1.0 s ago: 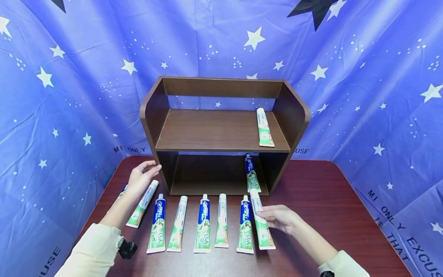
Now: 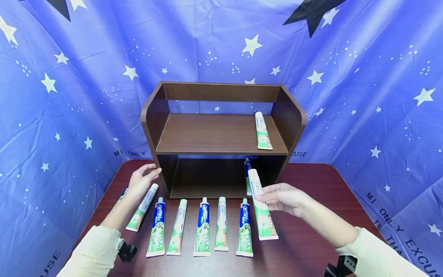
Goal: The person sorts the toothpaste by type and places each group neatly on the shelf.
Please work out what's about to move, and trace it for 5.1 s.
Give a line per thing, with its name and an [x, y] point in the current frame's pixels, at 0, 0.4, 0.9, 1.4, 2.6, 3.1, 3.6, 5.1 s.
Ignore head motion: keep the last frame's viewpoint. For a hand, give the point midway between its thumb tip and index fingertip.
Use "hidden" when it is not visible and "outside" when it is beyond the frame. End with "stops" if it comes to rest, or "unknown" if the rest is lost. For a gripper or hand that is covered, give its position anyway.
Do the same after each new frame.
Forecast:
white and green toothpaste tube: [261, 205] [262, 196] [260, 178] [255, 157] [253, 135] [251, 130] [246, 129] [245, 132]
right hand: [260, 200] [262, 189] [260, 170] [255, 149] [257, 128] [256, 123] [251, 123] [247, 126]

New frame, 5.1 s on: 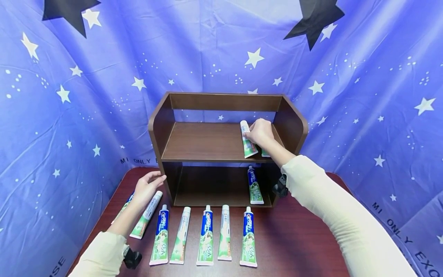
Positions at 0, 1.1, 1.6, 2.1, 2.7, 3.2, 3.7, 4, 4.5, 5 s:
right hand: [250, 133] [253, 134] [254, 132] [264, 141] [273, 169] [266, 192] [262, 207] [259, 215] [255, 227] [253, 229]

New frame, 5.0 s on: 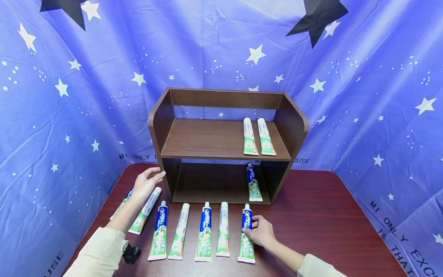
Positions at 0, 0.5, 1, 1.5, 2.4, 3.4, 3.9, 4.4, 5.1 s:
blue and green toothpaste tube: [247, 233] [244, 233] [243, 235] [240, 227] [241, 205] [239, 185] stops
right hand: [252, 227] [247, 227] [245, 232] [242, 224] [243, 201] [241, 182] stops

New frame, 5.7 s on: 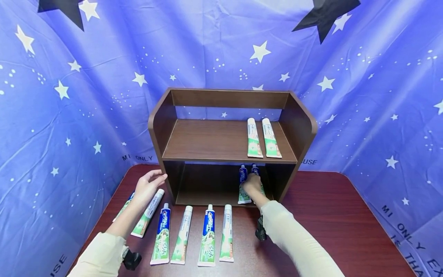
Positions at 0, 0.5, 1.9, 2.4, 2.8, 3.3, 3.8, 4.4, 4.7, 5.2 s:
white and green toothpaste tube: [227, 233] [227, 233] [227, 233] [227, 233] [227, 233] [227, 233] [227, 233] [227, 235] [230, 237] [227, 243]
right hand: [250, 185] [250, 187] [250, 186] [247, 200] [243, 214] [235, 225] [230, 227] [229, 232] [230, 234] [227, 238]

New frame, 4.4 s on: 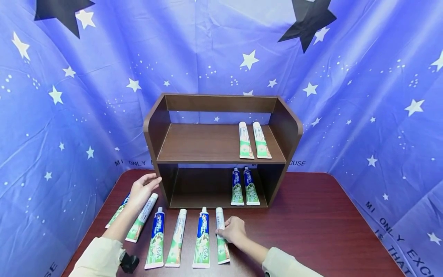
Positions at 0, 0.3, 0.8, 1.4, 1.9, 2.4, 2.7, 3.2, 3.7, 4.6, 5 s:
white and green toothpaste tube: [221, 236] [224, 238] [221, 243] [222, 232] [227, 224] [231, 218] [233, 210] [234, 198] [232, 180] [228, 148] [228, 141]
right hand: [223, 232] [224, 234] [221, 238] [222, 226] [225, 217] [229, 210] [232, 204] [234, 191] [233, 171] [230, 142] [234, 133]

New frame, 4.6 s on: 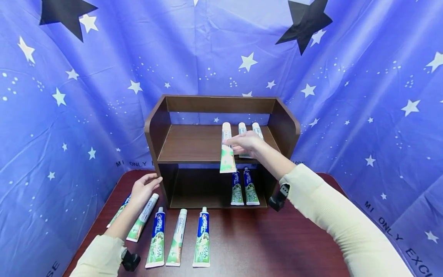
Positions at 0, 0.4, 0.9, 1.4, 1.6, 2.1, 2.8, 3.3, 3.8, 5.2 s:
right hand: [229, 142] [234, 133] [230, 135] [231, 134] [232, 134] [231, 136] [232, 137] [231, 137] [233, 137] [275, 176]

